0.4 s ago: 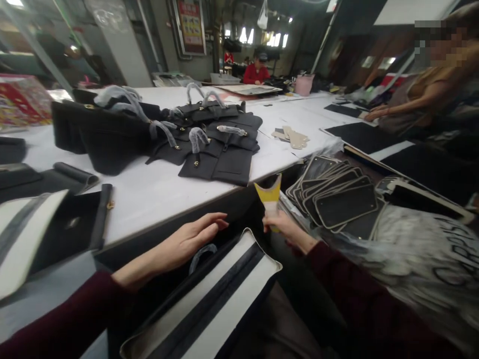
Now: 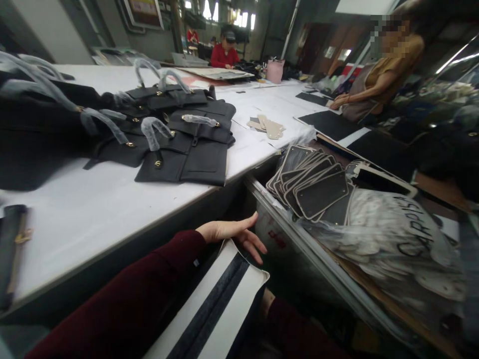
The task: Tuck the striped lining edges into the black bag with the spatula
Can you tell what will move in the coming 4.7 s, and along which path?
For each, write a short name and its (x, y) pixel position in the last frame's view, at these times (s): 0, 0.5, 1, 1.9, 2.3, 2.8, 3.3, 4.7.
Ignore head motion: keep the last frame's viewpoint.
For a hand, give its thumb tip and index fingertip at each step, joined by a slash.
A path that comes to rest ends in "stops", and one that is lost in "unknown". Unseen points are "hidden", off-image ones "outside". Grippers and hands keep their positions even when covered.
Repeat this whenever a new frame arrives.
black bag with striped lining: (210, 314) (218, 298) (216, 302) (218, 297) (218, 298) (218, 299) (219, 300) (207, 311)
yellow and grey spatula: hidden hidden hidden (283, 285) (279, 287) (275, 289) (271, 291) (250, 331)
left hand: (256, 215)/(266, 255) (274, 236)/(276, 271) (260, 264)/(276, 275) (256, 278)/(276, 273) (259, 277)/(275, 274) (258, 276)/(275, 274) (257, 277)/(273, 276) (243, 228)/(250, 229)

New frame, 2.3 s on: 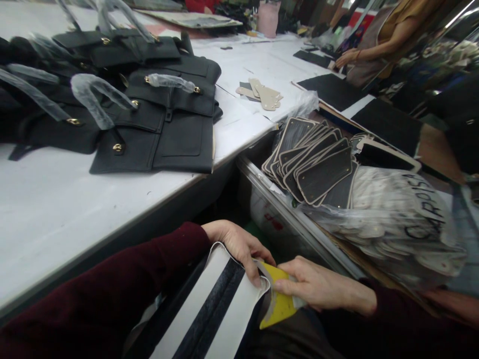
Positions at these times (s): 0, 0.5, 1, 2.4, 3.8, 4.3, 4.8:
black bag with striped lining: (212, 307) (212, 308) (213, 308) (195, 346) (208, 318) (215, 305) (202, 328)
yellow and grey spatula: (283, 295) (279, 296) (273, 298) (252, 357) hidden hidden (229, 228)
left hand: (259, 291)/(277, 275) (258, 290)/(277, 275) (257, 291)/(275, 278) (237, 234)/(246, 229) (209, 255)/(220, 244) (213, 252)/(221, 242) (214, 255)/(221, 263)
right hand: (273, 287)/(286, 298) (270, 286)/(276, 298) (266, 288)/(270, 301) (254, 337)/outside unknown

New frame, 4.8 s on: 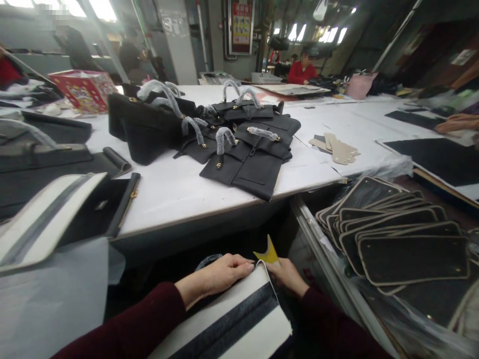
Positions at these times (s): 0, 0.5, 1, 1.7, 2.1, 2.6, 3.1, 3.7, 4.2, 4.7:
black bag with striped lining: (226, 324) (221, 325) (223, 322) (222, 326) (227, 326) (218, 343) (203, 351) (205, 348) (203, 351) (206, 348)
yellow and grey spatula: (269, 256) (281, 257) (271, 254) (272, 257) (273, 261) (277, 280) (280, 300) (268, 279) (283, 276) (269, 279)
left hand: (256, 267)/(256, 280) (254, 267)/(250, 245) (251, 267)/(258, 261) (253, 267)/(250, 275) (253, 268)/(256, 270) (257, 273)/(260, 270) (261, 262)/(261, 273) (261, 267)/(258, 275) (260, 269)/(264, 269) (245, 278)/(241, 273)
right hand: (271, 258)/(274, 270) (265, 244)/(278, 254) (248, 246)/(264, 246) (249, 247)/(265, 248) (251, 247)/(266, 253) (257, 255)/(269, 263) (265, 266)/(279, 283) (266, 255)/(272, 271) (265, 280)/(266, 271) (264, 297)/(265, 271)

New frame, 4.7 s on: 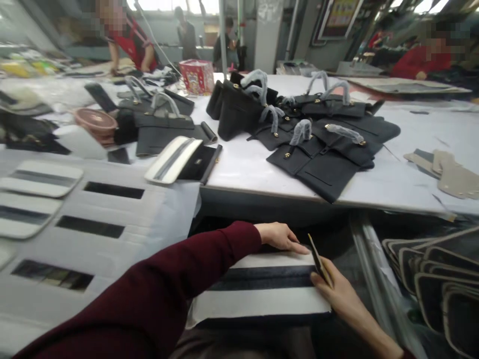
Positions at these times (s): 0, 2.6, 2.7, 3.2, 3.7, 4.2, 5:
black bag with striped lining: (258, 281) hidden (235, 278) (214, 275) (215, 277) (225, 281) (219, 278)
yellow and grey spatula: (320, 264) (194, 242) (194, 241) (193, 241) (199, 242) (207, 249) (216, 246)
right hand: (316, 274)/(314, 258) (172, 254)/(192, 243) (171, 254)/(191, 243) (169, 253)/(191, 243) (174, 252)/(196, 245) (181, 251)/(203, 250) (200, 226)/(220, 239)

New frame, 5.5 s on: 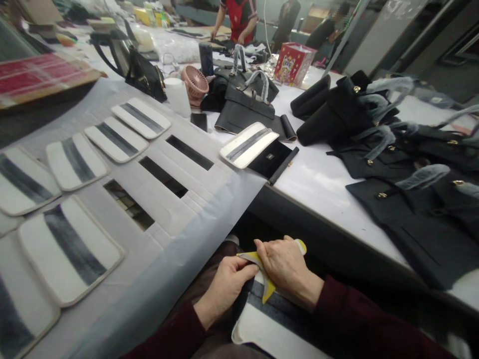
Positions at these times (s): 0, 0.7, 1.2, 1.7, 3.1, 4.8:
black bag with striped lining: (290, 324) (310, 330) (310, 331) (312, 332) (319, 350) hidden
yellow and grey spatula: (271, 271) (280, 244) (273, 249) (266, 247) (277, 336) outside
left hand: (262, 268)/(267, 271) (261, 268)/(265, 257) (261, 270)/(269, 259) (261, 266)/(266, 256) (244, 331)/(224, 357) unknown
right hand: (256, 244)/(264, 261) (271, 262)/(263, 249) (267, 268)/(260, 261) (266, 267)/(259, 259) (262, 358)/outside (224, 353)/outside

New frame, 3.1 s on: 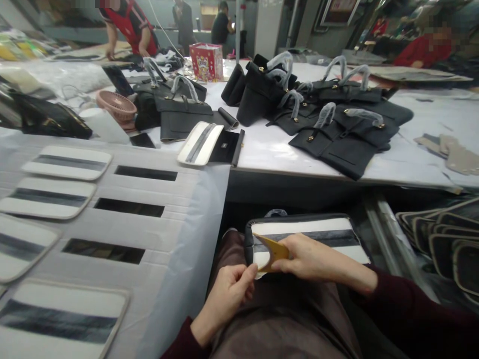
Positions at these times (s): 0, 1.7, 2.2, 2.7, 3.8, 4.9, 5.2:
black bag with striped lining: (303, 242) hidden hidden (306, 239) (326, 236) (307, 245) (312, 244)
yellow and grey spatula: (277, 251) (263, 291) (262, 280) (268, 277) (291, 269) (319, 285) (323, 262)
right hand: (272, 267)/(282, 268) (249, 285)/(239, 306) (250, 277)/(237, 295) (254, 273)/(240, 294) (261, 265)/(257, 293) (305, 264)/(295, 267) (305, 245)/(294, 246)

